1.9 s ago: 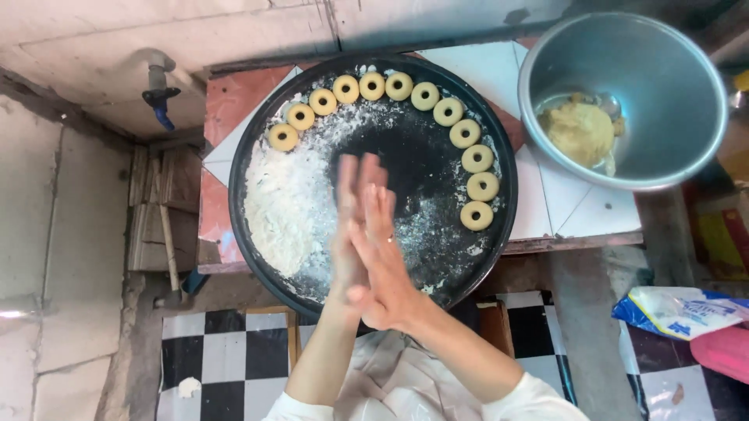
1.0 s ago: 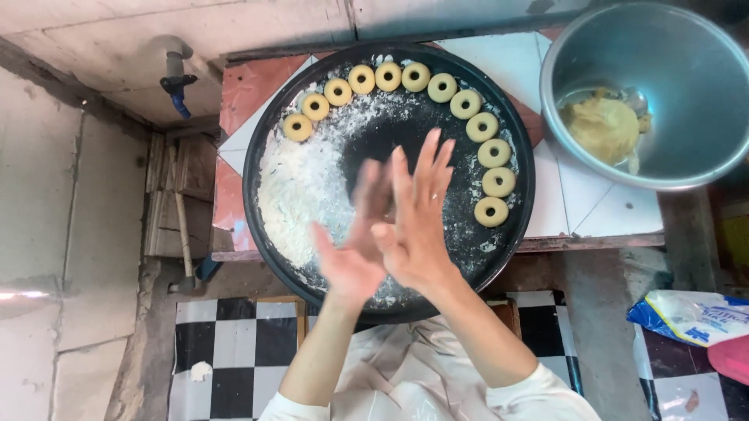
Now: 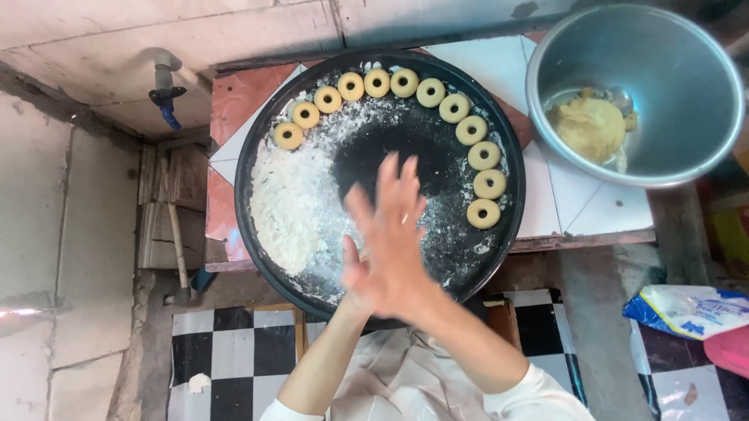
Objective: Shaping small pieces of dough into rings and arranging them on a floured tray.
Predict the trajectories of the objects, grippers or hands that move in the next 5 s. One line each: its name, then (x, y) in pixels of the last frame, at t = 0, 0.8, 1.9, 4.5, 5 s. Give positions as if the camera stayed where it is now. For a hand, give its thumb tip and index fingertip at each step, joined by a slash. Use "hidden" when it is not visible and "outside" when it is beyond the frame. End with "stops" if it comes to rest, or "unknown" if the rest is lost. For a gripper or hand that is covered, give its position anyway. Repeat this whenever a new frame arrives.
small pale yellow dough piece: hidden hidden hidden (389, 225) (383, 240)
left hand: (327, 278)/(354, 194) (365, 234)/(367, 170) (306, 214)/(375, 151) (380, 235)/(375, 171) (362, 199)/(384, 187)
right hand: (335, 298)/(334, 213) (362, 255)/(367, 172) (362, 229)/(378, 145) (396, 217)/(396, 153) (350, 231)/(357, 231)

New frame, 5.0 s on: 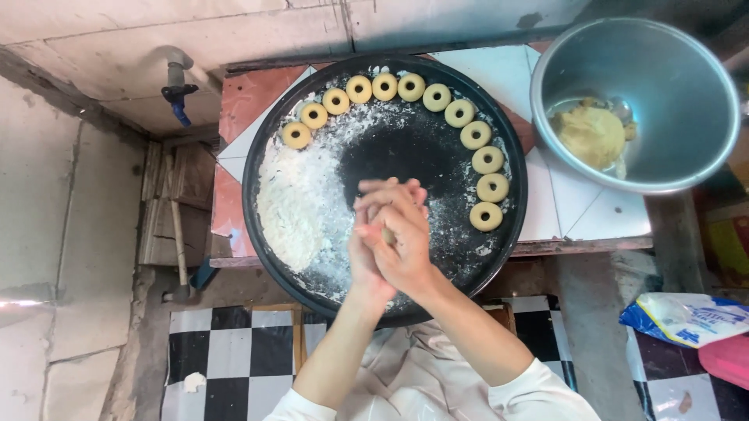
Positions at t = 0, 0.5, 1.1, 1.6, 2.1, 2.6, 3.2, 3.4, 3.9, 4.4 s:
small pale yellow dough piece: (390, 235) (389, 237) (389, 239) (386, 248) (379, 246) (377, 238) (372, 210) (367, 221) (378, 244) (360, 222)
left hand: (370, 195)/(392, 184) (313, 217)/(351, 164) (347, 195)/(400, 168) (352, 200)/(404, 167) (341, 213)/(384, 161) (325, 201)/(375, 157) (325, 182)/(376, 152) (315, 185)/(370, 152) (341, 196)/(402, 171) (310, 186)/(357, 150)
right hand: (357, 225)/(364, 226) (327, 282)/(335, 200) (390, 197)/(421, 126) (394, 202)/(390, 137) (385, 192)/(383, 131) (386, 178)/(381, 133) (367, 223)/(363, 208) (377, 227)/(371, 196) (370, 181)/(376, 138) (370, 201)/(364, 165)

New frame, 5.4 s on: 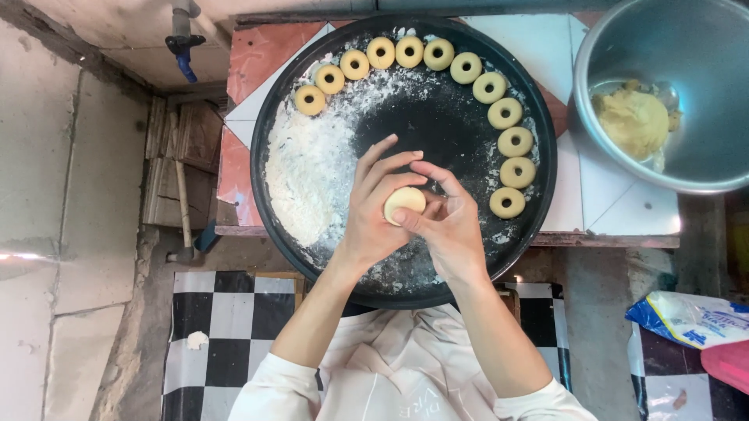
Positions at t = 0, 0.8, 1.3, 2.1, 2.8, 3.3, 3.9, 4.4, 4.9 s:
small pale yellow dough piece: (405, 206) (402, 209) (402, 210) (404, 208) (403, 204) (408, 179) (404, 182) (404, 207) (401, 207)
left hand: (443, 204)/(426, 182) (438, 200)/(421, 184) (441, 202)/(421, 183) (443, 203)/(424, 186) (448, 200)/(427, 184) (420, 186)/(413, 167) (407, 182)/(404, 166) (442, 208)/(426, 180) (437, 209)/(423, 187)
right hand: (394, 216)/(417, 167) (402, 204)/(421, 163) (399, 207)/(416, 164) (392, 217)/(413, 154) (386, 217)/(401, 156) (433, 169)/(421, 136) (406, 189)/(421, 150) (399, 206)/(416, 160) (401, 198)/(409, 166)

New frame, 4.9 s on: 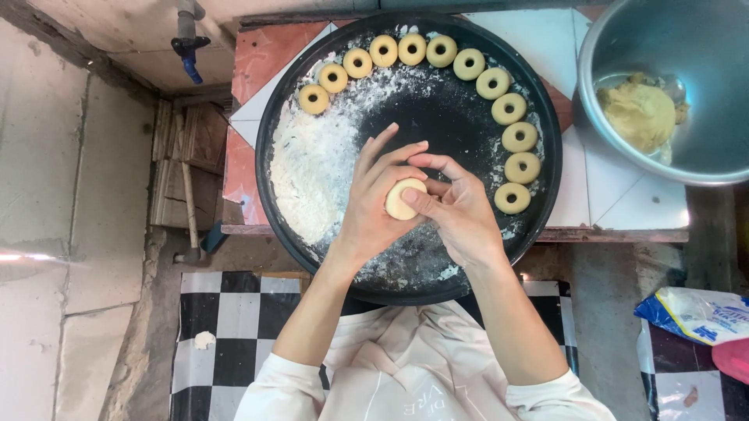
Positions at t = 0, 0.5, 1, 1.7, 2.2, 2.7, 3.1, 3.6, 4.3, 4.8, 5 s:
small pale yellow dough piece: (406, 199) (404, 199) (402, 202) (402, 197) (403, 202) (421, 181) (409, 184) (358, 219) (246, 243) (273, 221) (334, 201)
left hand: (442, 200)/(428, 178) (437, 201)/(426, 183) (432, 205)/(427, 183) (442, 192)/(423, 177) (445, 196)/(424, 183) (423, 196)/(409, 165) (414, 189)/(408, 173) (314, 179)/(378, 163) (195, 232)/(216, 193) (223, 201)/(252, 165) (290, 172)/(324, 141)
right hand: (406, 190)/(413, 158) (389, 215)/(405, 159) (402, 191)/(409, 159) (390, 204)/(411, 135) (388, 206)/(409, 142) (408, 187)/(419, 142) (414, 183)/(419, 146) (354, 217)/(343, 188) (313, 197)/(318, 192) (319, 187)/(326, 184) (348, 189)/(350, 186)

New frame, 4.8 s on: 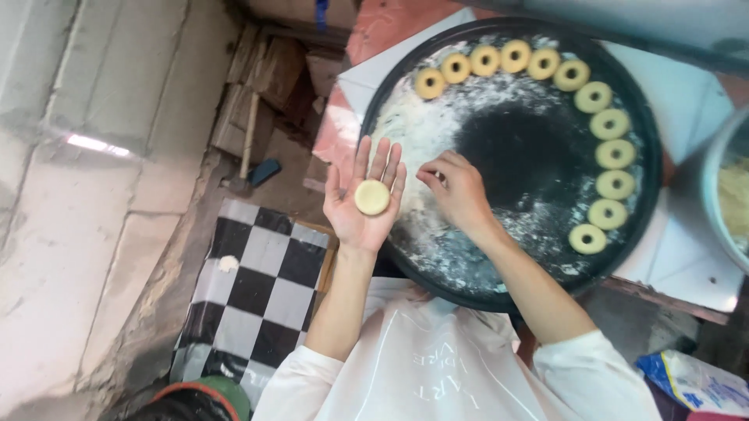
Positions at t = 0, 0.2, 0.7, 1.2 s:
small pale yellow dough piece: (372, 196) (433, 195) (484, 197) (483, 198)
small whitish hole cutter: (439, 177) (453, 181) (495, 196) (493, 199)
left hand: (334, 165)/(368, 138) (403, 157)/(440, 136) (469, 157)/(512, 144) (469, 159)/(508, 144)
right hand: (415, 175)/(421, 173) (456, 192)/(458, 190) (499, 193)/(497, 193) (493, 197)/(491, 195)

